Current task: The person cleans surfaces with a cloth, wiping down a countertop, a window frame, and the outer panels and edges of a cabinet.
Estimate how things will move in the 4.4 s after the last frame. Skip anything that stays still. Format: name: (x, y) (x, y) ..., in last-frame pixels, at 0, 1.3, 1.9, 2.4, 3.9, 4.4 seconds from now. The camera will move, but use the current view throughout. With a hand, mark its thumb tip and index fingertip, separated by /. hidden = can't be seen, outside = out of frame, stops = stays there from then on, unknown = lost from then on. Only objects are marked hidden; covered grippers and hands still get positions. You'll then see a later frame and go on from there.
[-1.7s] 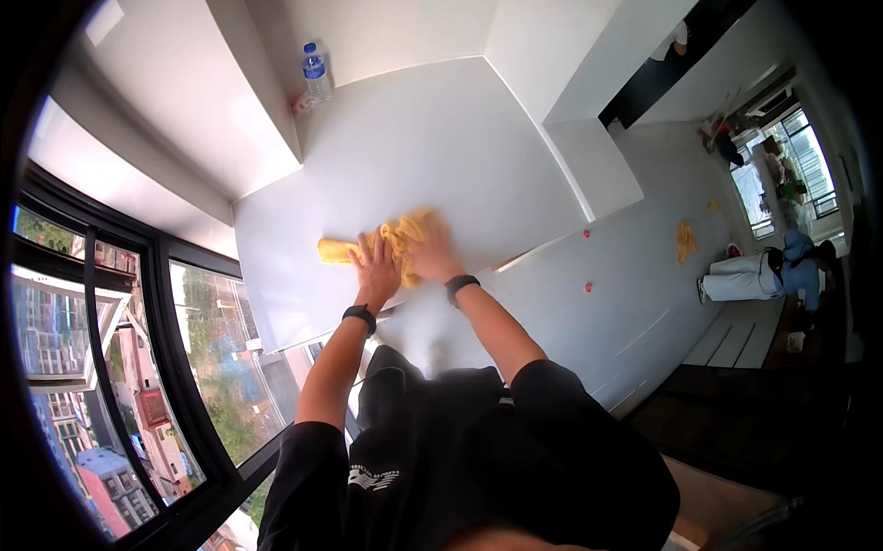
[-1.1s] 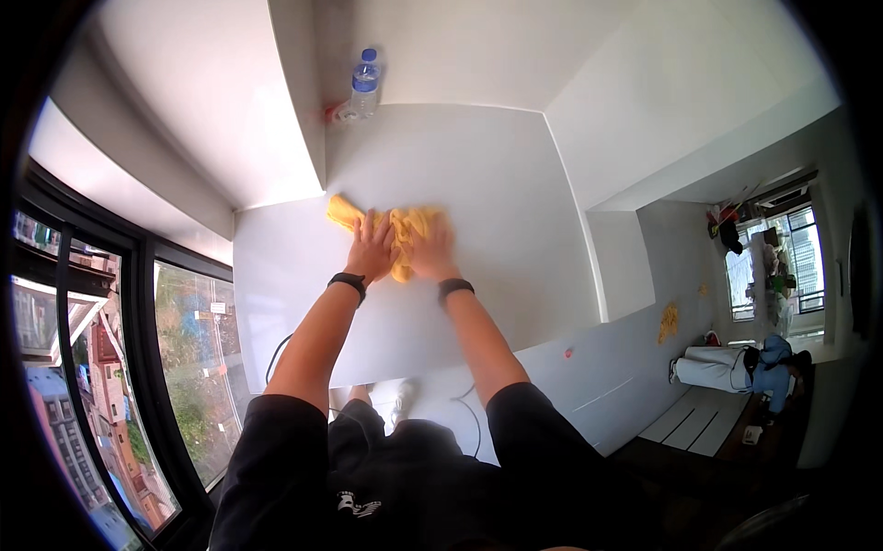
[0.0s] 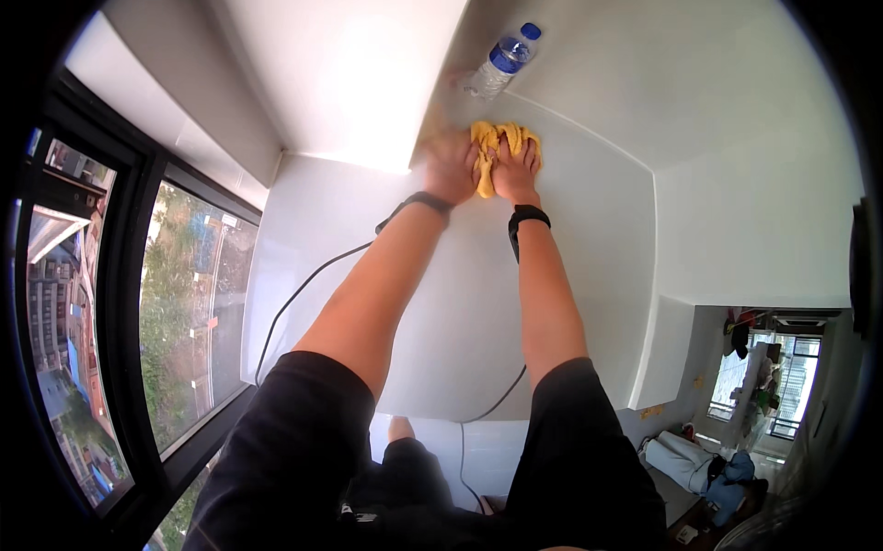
yellow cleaning cloth: (488, 146) (486, 266) (531, 154) (541, 141) (600, 197) (604, 303)
left hand: (472, 168)/(472, 140) (482, 292)/(478, 260) (527, 166)/(528, 142) (532, 155)/(532, 133) (594, 216)/(593, 194) (596, 323)/(601, 301)
right hand: (488, 153)/(500, 136) (484, 282)/(498, 257) (523, 174)/(540, 150) (534, 166)/(547, 139) (599, 213)/(603, 198) (600, 321)/(611, 300)

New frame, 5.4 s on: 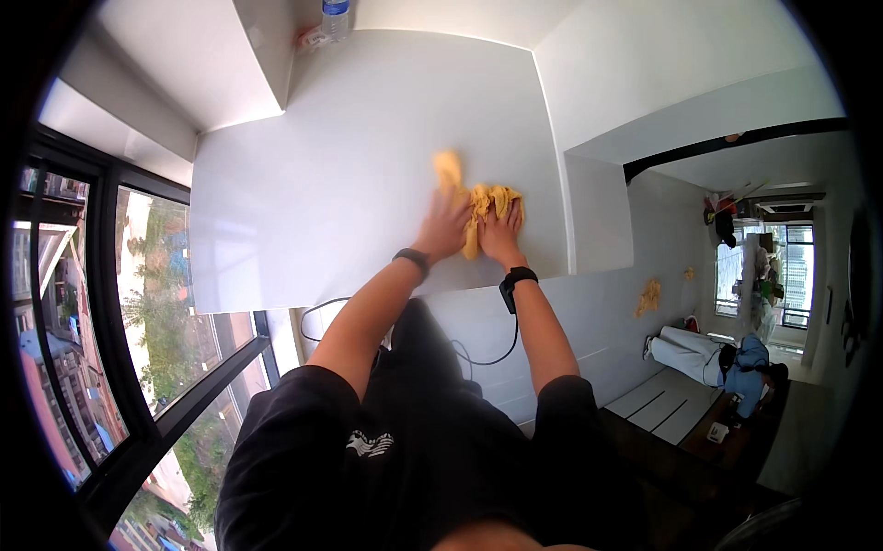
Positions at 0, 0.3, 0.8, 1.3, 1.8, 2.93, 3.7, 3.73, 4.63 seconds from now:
yellow cleaning cloth: (476, 207) (485, 162) (469, 80) (411, 82) (424, 176) (371, 194) (353, 82) (354, 81) (373, 175)
left hand: (462, 230)/(471, 207) (471, 183)/(479, 161) (460, 95)/(462, 77) (401, 97)/(395, 76) (411, 214)/(419, 184) (350, 204)/(339, 180) (333, 107)/(333, 83) (333, 107)/(333, 83) (357, 200)/(359, 173)
right hand: (477, 219)/(492, 195) (484, 175)/(499, 155) (472, 89)/(481, 78) (424, 95)/(434, 77) (429, 187)/(436, 167) (391, 204)/(396, 184) (362, 82)/(371, 74) (362, 82)/(370, 74) (379, 195)/(389, 179)

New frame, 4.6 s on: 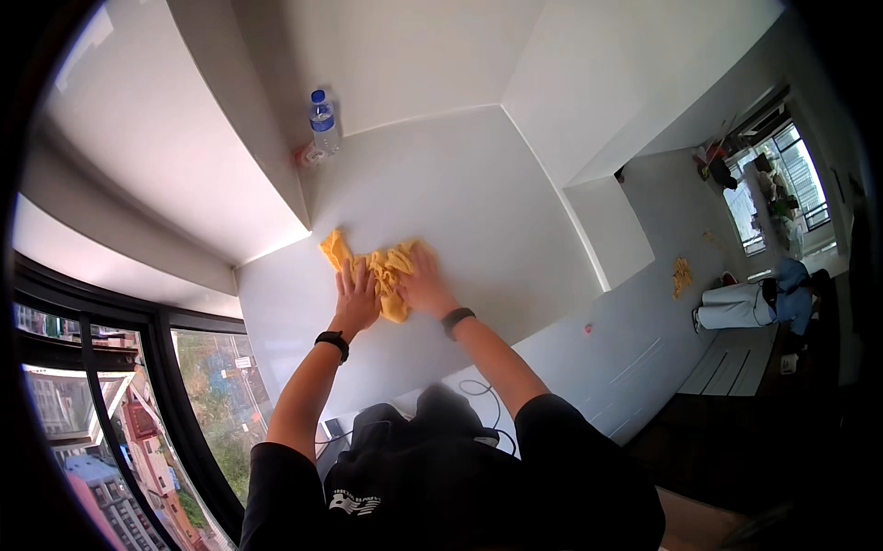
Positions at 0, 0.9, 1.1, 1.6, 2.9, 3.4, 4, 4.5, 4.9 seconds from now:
yellow cleaning cloth: (382, 270) (337, 350) (322, 324) (315, 266) (312, 346) (323, 392) (208, 485) (148, 531) (124, 482)
left hand: (376, 296)/(370, 272) (329, 379)/(304, 365) (329, 349)/(299, 337) (318, 283)/(302, 271) (313, 368)/(303, 357) (338, 425)/(335, 422) (258, 526)/(228, 524) (178, 547)/(167, 548) (143, 495)/(151, 502)
right hand: (394, 286)/(397, 268) (349, 351)/(346, 331) (333, 327)/(332, 306) (334, 269)/(332, 251) (330, 355)/(315, 339) (316, 373)/(299, 364) (219, 459)/(195, 451) (163, 534)/(149, 524) (132, 486)/(120, 473)

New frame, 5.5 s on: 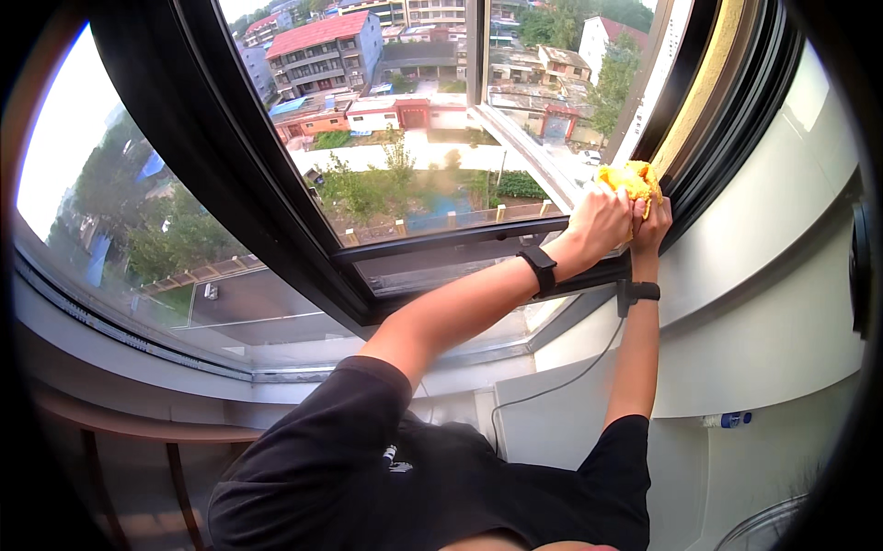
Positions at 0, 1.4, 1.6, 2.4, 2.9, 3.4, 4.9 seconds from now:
yellow cleaning cloth: (632, 183) (510, 208) (466, 204) (273, 96) (309, 245) (253, 175) (319, 263)
left hand: (627, 210)/(613, 207) (473, 231)/(462, 224) (433, 250)/(432, 220) (246, 150)/(176, 98) (351, 267)/(306, 235) (303, 194)/(196, 167) (342, 285)/(298, 251)
right hand: (638, 198)/(643, 191) (533, 195)/(545, 188) (477, 201)/(491, 198) (356, 101)/(376, 44) (316, 232)/(334, 164) (256, 171)/(299, 93) (340, 282)/(326, 254)

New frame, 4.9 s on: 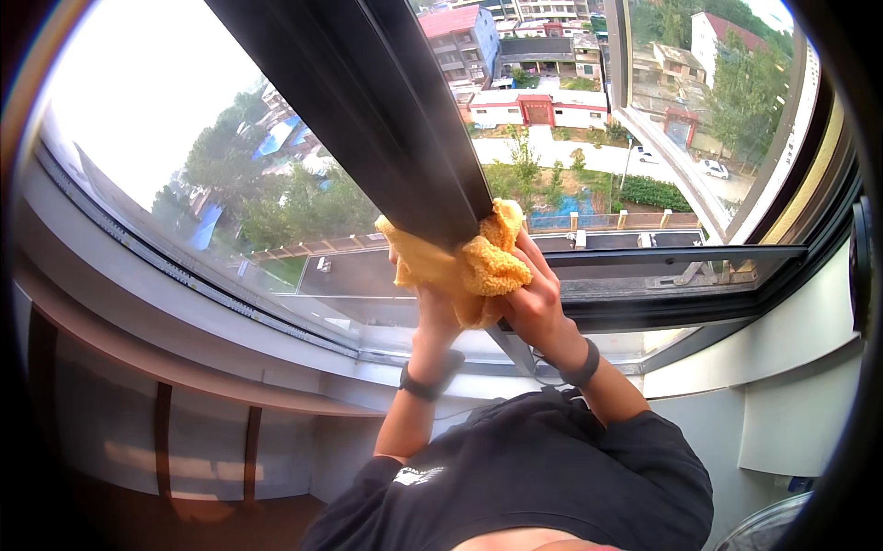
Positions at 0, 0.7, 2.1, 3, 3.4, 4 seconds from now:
yellow cleaning cloth: (466, 262) (380, 178) (486, 306) (456, 269) (484, 309) (560, 337)
left hand: (482, 285)/(442, 246) (436, 201)/(346, 154) (497, 314)/(477, 290) (490, 292)/(467, 257) (498, 328)/(480, 297) (504, 383)/(510, 361)
right hand: (490, 286)/(483, 256) (426, 238)/(418, 210) (511, 328)/(506, 305) (477, 308)/(476, 281) (511, 336)/(498, 316) (579, 347)/(579, 329)

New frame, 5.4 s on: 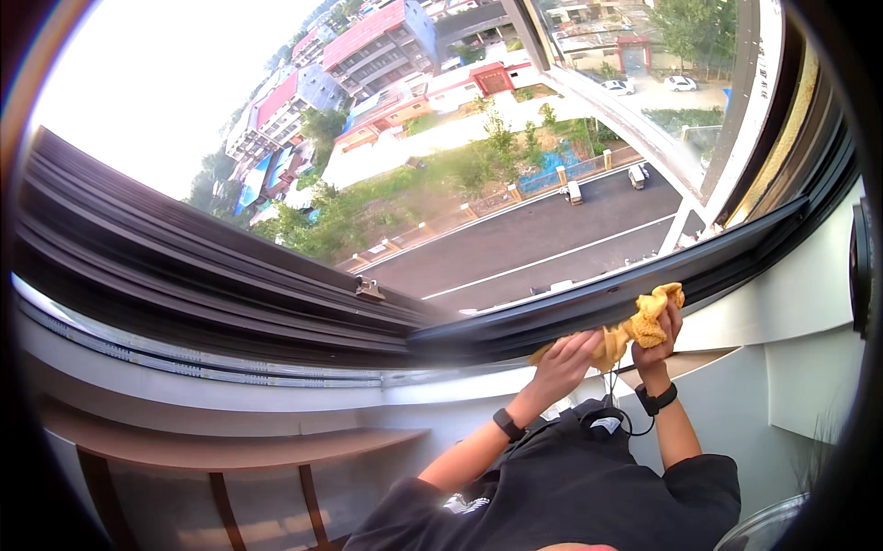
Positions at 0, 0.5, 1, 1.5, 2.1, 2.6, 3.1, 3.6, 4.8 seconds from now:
yellow cleaning cloth: (629, 331) (545, 374) (562, 265) (758, 204) (697, 218) (626, 257) (773, 198) (732, 211) (435, 302)
left hand: (586, 362)/(591, 350) (524, 390)/(510, 376) (538, 306)/(524, 284) (734, 243)/(734, 219) (672, 249)/(666, 240) (613, 285)/(589, 281) (774, 243)/(748, 213) (697, 252)/(692, 223) (465, 312)/(418, 288)
right hand: (637, 325)/(658, 302) (536, 386)/(535, 367) (580, 290)/(591, 269) (783, 195)/(783, 183) (719, 199)/(719, 191) (665, 234)/(667, 221) (770, 194)/(778, 180) (755, 185)/(748, 178) (439, 289)/(434, 236)

